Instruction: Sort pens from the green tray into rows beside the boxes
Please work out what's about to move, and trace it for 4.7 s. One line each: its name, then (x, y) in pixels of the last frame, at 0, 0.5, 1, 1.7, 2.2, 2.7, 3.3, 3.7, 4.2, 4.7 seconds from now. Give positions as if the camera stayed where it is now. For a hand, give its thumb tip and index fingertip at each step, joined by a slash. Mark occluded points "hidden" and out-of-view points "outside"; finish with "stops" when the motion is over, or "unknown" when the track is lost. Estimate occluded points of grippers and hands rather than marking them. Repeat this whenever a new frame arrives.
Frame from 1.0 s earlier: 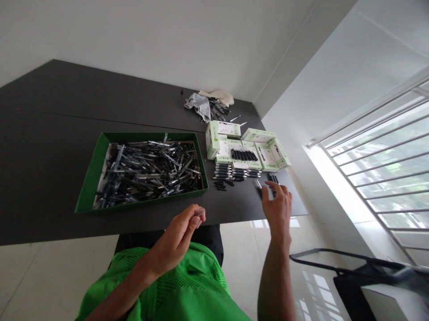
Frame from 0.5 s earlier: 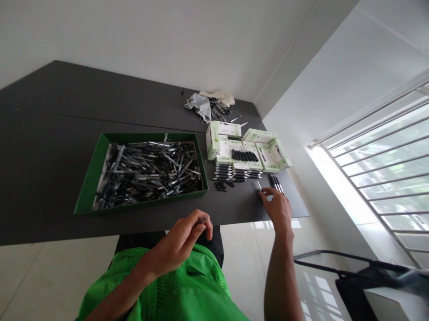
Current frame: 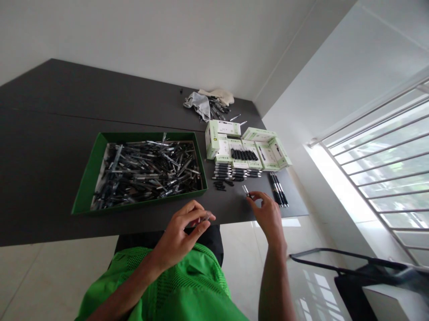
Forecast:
short clear pen barrel with black grip: (247, 193) (262, 189) stops
short clear pen barrel with black grip: (205, 217) (207, 217) (207, 218) (220, 203) (257, 190) hidden hidden hidden hidden (259, 191)
long black and clear pen: hidden hidden hidden hidden hidden hidden (234, 179) (234, 180) (232, 180) (292, 188)
left hand: (210, 220)/(215, 221) (212, 222)/(211, 215) (208, 214)/(208, 211) (201, 212)/(200, 193) (198, 211)/(202, 204) (198, 210)/(203, 205) (198, 210)/(202, 206) (197, 208)/(202, 203) (201, 207)/(205, 203) (204, 207)/(209, 203)
right hand: (248, 196)/(248, 196) (262, 189)/(264, 185) (210, 226)/(210, 222) (225, 213)/(224, 209) (259, 196)/(259, 194) (248, 187)/(246, 182) (239, 182)/(236, 177) (240, 182)/(237, 179) (242, 185)/(240, 182) (295, 198)/(298, 200)

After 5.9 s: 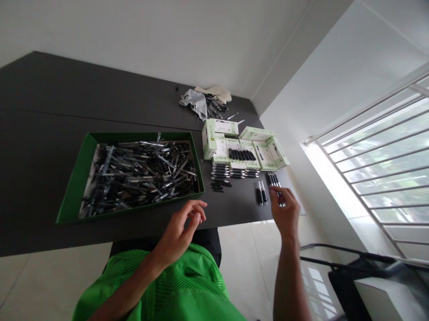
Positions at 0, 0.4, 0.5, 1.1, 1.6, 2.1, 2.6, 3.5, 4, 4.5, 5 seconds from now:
short clear pen barrel with black grip: (231, 153) (231, 153) (231, 153) (231, 153) (230, 152) (192, 218) (179, 217) (179, 215) (183, 222) (182, 224) (182, 219)
small black pen insert: hidden hidden hidden hidden hidden hidden hidden (212, 201) (195, 218) (185, 223) hidden
left hand: (202, 212)/(207, 208) (204, 217)/(209, 216) (205, 218)/(210, 218) (207, 223)/(213, 226) (203, 224)/(209, 227) (194, 225)/(201, 201) (184, 218)/(194, 215) (183, 218)/(186, 214) (186, 224)/(193, 221) (183, 226)/(194, 217) (179, 222)/(188, 218)
right hand: (273, 191)/(269, 188) (242, 191)/(234, 188) (244, 190)/(239, 185) (231, 155)/(232, 155) (231, 153)/(233, 154) (190, 226)/(193, 221) (220, 192)/(218, 190) (214, 203)/(212, 203) (195, 219)/(195, 216) (186, 227)/(184, 221) (192, 222)/(187, 212)

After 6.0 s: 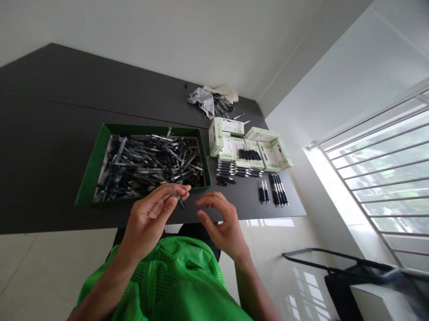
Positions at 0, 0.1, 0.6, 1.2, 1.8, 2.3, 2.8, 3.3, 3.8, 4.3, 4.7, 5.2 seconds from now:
short clear pen barrel with black grip: (178, 198) (182, 200) (196, 206) (198, 207) (234, 188) (255, 191) (257, 190) stops
left hand: (177, 196)/(184, 195) (181, 198)/(188, 197) (192, 204)/(199, 206) (193, 205)/(201, 207) (189, 198)/(194, 184) (191, 201)/(194, 189) (192, 200)/(196, 190) (201, 204)/(203, 203) (206, 216)/(201, 221) (205, 216)/(200, 219) (191, 209)/(182, 237) (210, 224)/(197, 244)
right hand: (197, 212)/(195, 207) (198, 210)/(196, 205) (199, 208)/(198, 206) (196, 214)/(197, 207) (234, 199)/(234, 196) (257, 196)/(257, 195) (259, 194)/(260, 192) (238, 203)/(233, 202) (238, 185)/(235, 181) (248, 179)/(245, 175) (240, 174)/(237, 169) (245, 162)/(243, 161)

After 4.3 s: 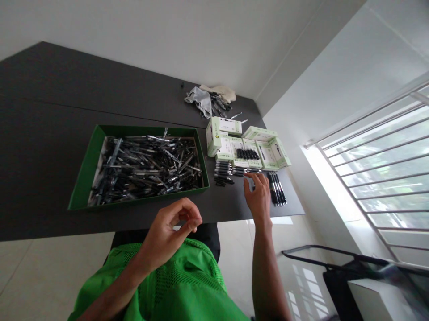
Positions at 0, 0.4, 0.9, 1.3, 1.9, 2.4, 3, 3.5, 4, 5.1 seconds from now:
short clear pen barrel with black grip: (239, 154) (239, 154) (239, 154) (238, 153) (202, 206) (193, 207) (188, 205) (202, 208) (192, 212) (195, 205)
small black pen insert: hidden hidden hidden hidden hidden hidden (218, 184) (218, 210) (202, 208) hidden
left hand: (202, 218)/(197, 222) (188, 212)/(179, 240) (208, 227)/(195, 247) (204, 222)/(192, 246) (202, 215)/(213, 205) (196, 209)/(205, 207) (193, 204)/(202, 203) (202, 211)/(209, 205) (199, 213)/(207, 205) (197, 204)/(201, 207)
right hand: (246, 179)/(243, 174) (238, 174)/(235, 169) (243, 161)/(241, 160) (238, 155)/(239, 156) (199, 223)/(196, 221) (220, 185)/(218, 183) (220, 185)/(219, 186) (217, 211)/(219, 211) (203, 208)/(202, 208) (194, 218)/(198, 212)

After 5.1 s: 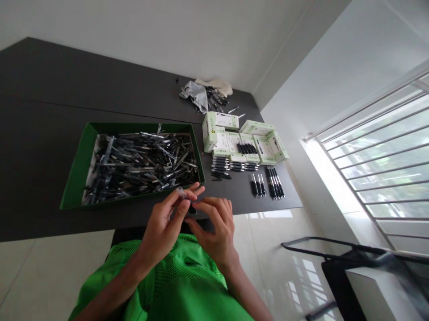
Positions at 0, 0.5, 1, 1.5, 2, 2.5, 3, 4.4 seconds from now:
short clear pen barrel with black grip: (186, 201) (210, 195) (246, 185) (251, 184) stops
short clear pen barrel with black grip: (239, 148) (239, 148) (239, 148) (239, 148) (239, 148) (239, 148) (239, 148) (188, 183)
left hand: (191, 200)/(196, 203) (200, 203)/(196, 182) (194, 202)/(196, 185) (189, 201)/(192, 184) (191, 203)/(196, 189) (196, 203)/(201, 191) (202, 203)/(203, 206) (195, 203)/(195, 210)
right hand: (189, 214)/(193, 208) (214, 204)/(213, 200) (249, 189)/(248, 188) (254, 187)/(255, 184) (225, 181)/(222, 178) (219, 180)/(217, 180) (200, 208)/(200, 209) (196, 195)/(195, 194)

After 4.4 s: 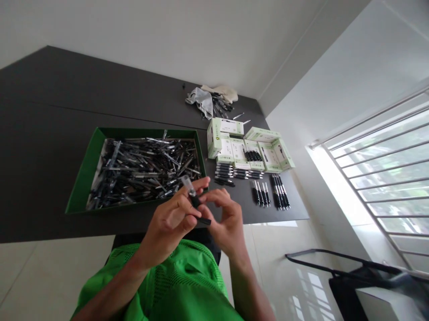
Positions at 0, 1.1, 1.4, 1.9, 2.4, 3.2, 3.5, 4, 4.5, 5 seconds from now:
short clear pen barrel with black grip: (191, 191) (181, 207) (179, 211) (180, 213) (183, 214) (188, 212) (192, 215) (201, 222) (235, 195) (251, 190)
small black pen insert: (204, 221) (200, 193) (187, 205) (182, 212) hidden hidden hidden hidden hidden hidden
left hand: (198, 216)/(197, 222) (167, 216)/(172, 206) (173, 217)/(192, 201) (176, 217)/(192, 204) (178, 215)/(190, 208) (187, 215)/(201, 213) (193, 218)/(207, 209) (203, 225)/(216, 202) (188, 207)/(189, 177) (183, 206)/(185, 179)
right hand: (199, 205)/(198, 204) (200, 197)/(195, 193) (188, 207)/(182, 204) (179, 220)/(174, 210) (193, 213)/(191, 196) (189, 223)/(192, 214) (194, 225)/(197, 217) (202, 233)/(203, 227) (238, 200)/(237, 197) (253, 193)/(252, 192)

